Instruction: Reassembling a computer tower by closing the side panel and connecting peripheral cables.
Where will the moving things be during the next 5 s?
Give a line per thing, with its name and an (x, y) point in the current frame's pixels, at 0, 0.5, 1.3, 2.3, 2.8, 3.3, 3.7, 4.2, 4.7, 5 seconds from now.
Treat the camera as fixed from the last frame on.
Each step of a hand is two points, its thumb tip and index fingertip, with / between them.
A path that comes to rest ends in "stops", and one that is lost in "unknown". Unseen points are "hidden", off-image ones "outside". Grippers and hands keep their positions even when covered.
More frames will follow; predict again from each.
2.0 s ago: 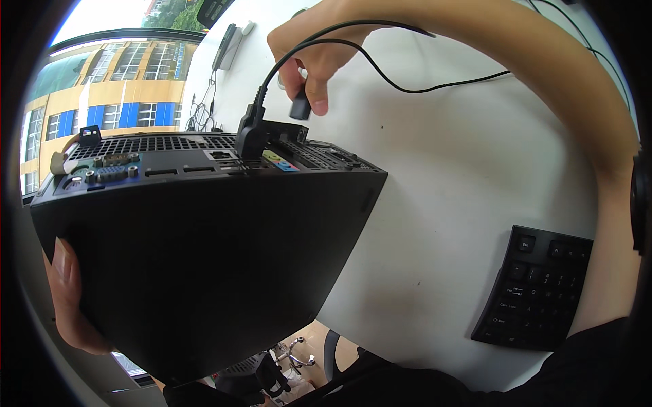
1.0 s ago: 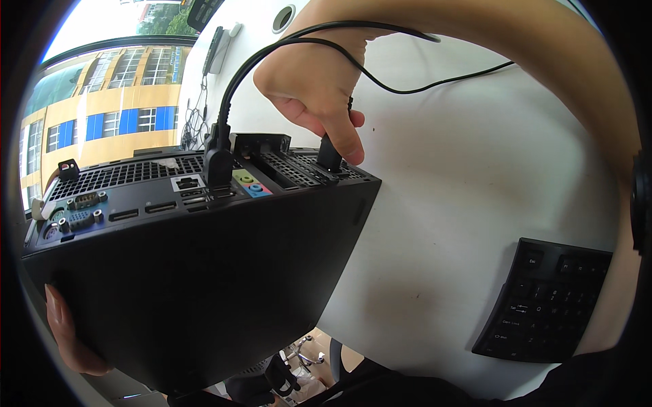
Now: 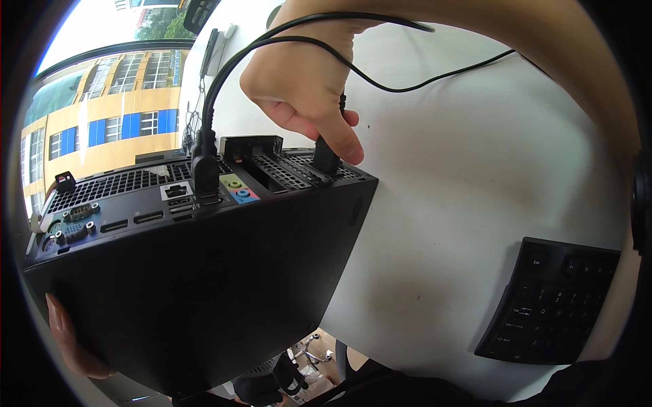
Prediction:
black computer tower: (202, 270) (201, 272) (202, 272) (201, 273) (142, 314) (185, 331) (229, 295) (237, 294) (238, 280) (239, 293)
black power cord: (326, 156) (322, 158) (324, 157) (324, 157) (327, 154) (224, 192) stops
left hand: (112, 343)/(46, 289) (119, 346)/(46, 290) (107, 349)/(48, 295) (108, 342)/(51, 294) (129, 331)/(51, 267) (71, 272)/(83, 176) (75, 256)/(95, 184) (193, 272)/(216, 252) (239, 267)/(247, 236) (246, 290)/(259, 257)
right hand: (339, 166)/(339, 145) (342, 175)/(340, 153) (350, 163)/(352, 141) (362, 163)/(358, 153) (356, 148)/(349, 133) outside (406, 365)/(387, 325) (345, 348)/(351, 299) (307, 331)/(312, 279) (330, 318)/(332, 273)

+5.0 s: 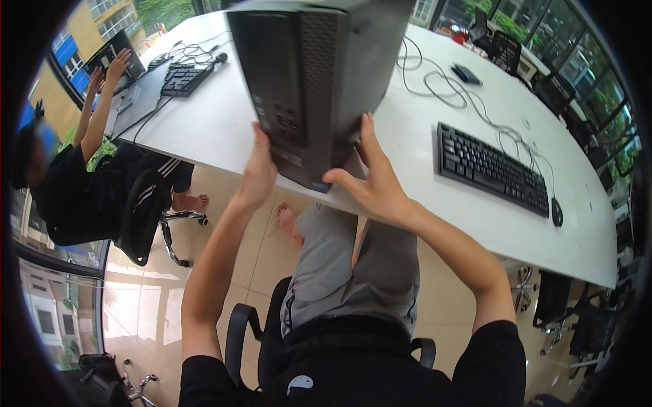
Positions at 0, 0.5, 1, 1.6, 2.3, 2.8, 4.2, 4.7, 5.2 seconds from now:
black computer tower: (316, 86) (379, 72) (389, 73) (354, 81) stops
black power cord: (333, 55) (333, 55) (333, 55) (333, 55) (333, 55) (333, 55) (292, 121) (286, 123) (290, 117)
left hand: (255, 123)/(288, 107) (315, 111)/(351, 116) (326, 112)/(349, 101) (319, 168)/(324, 144) (342, 234)/(345, 232) (323, 207)/(325, 204) (316, 208)/(317, 202) stops
right hand: (323, 180)/(367, 116) (376, 164)/(397, 107) (383, 160)/(401, 107) (402, 180)/(418, 140) (325, 227)/(314, 220) (293, 120)/(299, 115) (310, 88)/(320, 89) (305, 90)/(313, 87) (311, 81)/(315, 82)

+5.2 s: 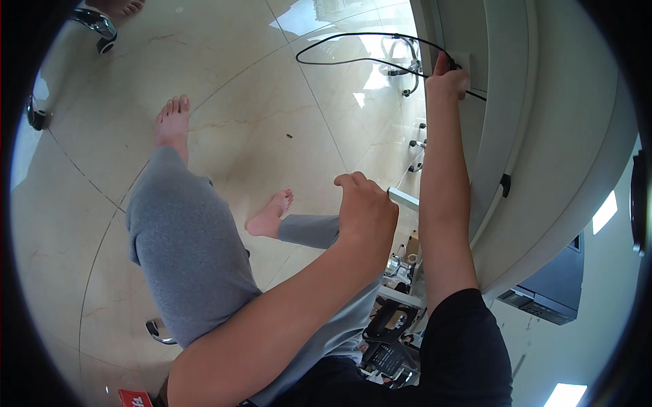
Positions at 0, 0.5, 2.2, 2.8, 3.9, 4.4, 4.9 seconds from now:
black power cord: (379, 36) (376, 25) (523, 141) stops
left hand: (364, 220)/(360, 211) (351, 219)/(349, 209) (325, 166)/(319, 147) (300, 159)/(294, 142) (275, 162)/(265, 146) stops
right hand: (461, 71)/(452, 67) (455, 64)/(445, 67) (349, 195)/(355, 186) (352, 238)/(366, 229) (361, 232)/(368, 221) stops

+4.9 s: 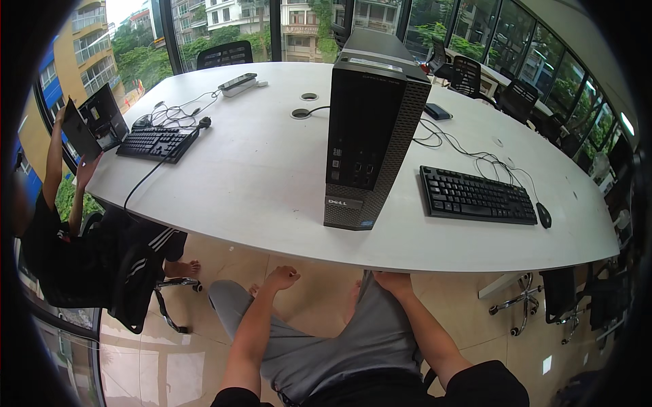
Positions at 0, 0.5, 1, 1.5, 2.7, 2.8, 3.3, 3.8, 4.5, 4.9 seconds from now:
left hand: (299, 276)/(294, 273) (300, 276)/(295, 273) (299, 275)/(295, 273) (300, 275)/(296, 273) (300, 275)/(295, 273) (300, 275)/(295, 273) (299, 276)/(295, 273) (296, 276)/(291, 273) (333, 297)/(333, 293) (415, 259)/(422, 229)
right hand: (373, 265)/(378, 254) (372, 265)/(379, 254) (371, 265)/(379, 254) (372, 265)/(379, 253) (371, 265)/(379, 254) (372, 266)/(379, 254) (372, 266)/(379, 256) (373, 262)/(377, 250) (529, 282)/(518, 291) (542, 216)/(543, 213)

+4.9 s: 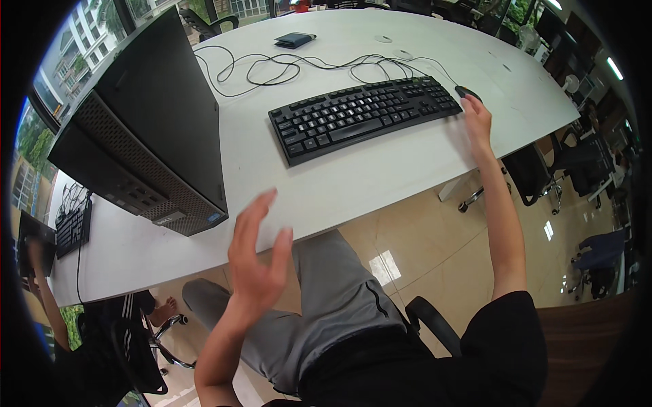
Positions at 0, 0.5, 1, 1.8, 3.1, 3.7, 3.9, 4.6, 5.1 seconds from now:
black keyboard: (367, 115) (360, 127) (354, 148) (346, 144) (354, 145) stops
black keyboard cable: (285, 69) (285, 69) (294, 65) (322, 32) (385, 15) (339, 30) (314, 35) (256, 108) (270, 118)
thin black mouse cable: (377, 64) (377, 64) (377, 64) (377, 64) (377, 64) (377, 64) (377, 64) (332, 71) (381, 19)
left hand: (281, 232)/(270, 194) (262, 151)/(252, 149) (251, 192)/(237, 173) (258, 203)/(244, 179) (333, 27)/(311, 19) outside outside outside (348, 1)/outside
right hand: (464, 96)/(465, 93) (451, 96)/(449, 101) (411, 68)/(415, 67) (375, 15)/(372, 12) outside (496, 6)/outside (466, 6)/outside (335, 78)/(339, 76) outside

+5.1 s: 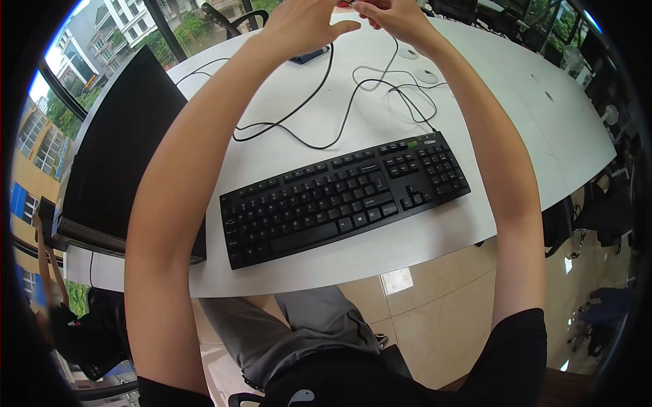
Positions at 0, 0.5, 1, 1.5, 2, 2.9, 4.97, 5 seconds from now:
black mouse: (500, 144) (500, 144) (500, 144) (503, 146) (550, 165) (542, 159) (530, 176) (530, 176)
black keyboard cable: (290, 132) (296, 125) (297, 126) (303, 128) (296, 138) (293, 122) (279, 148) (279, 148)
thin black mouse cable: (392, 51) (477, 67) (501, 50) (399, 88) (416, 87) (377, 84) (378, 67) (378, 67)
left hand: (359, 21)/(346, 0) (275, 11)/(262, 20) (220, 36)/(210, 44) (224, 40)/(212, 49) (236, 43)/(224, 52) (284, 82)/(266, 78) (292, 250)/(261, 205) (294, 259)/(258, 208)
right hand: (362, 9)/(362, 14) (469, 36)/(475, 46) (534, 71)/(539, 90) (496, 136)/(501, 120) (545, 167)/(553, 157) (537, 153)/(547, 140) (449, 120)/(453, 111) (461, 133)/(465, 123)

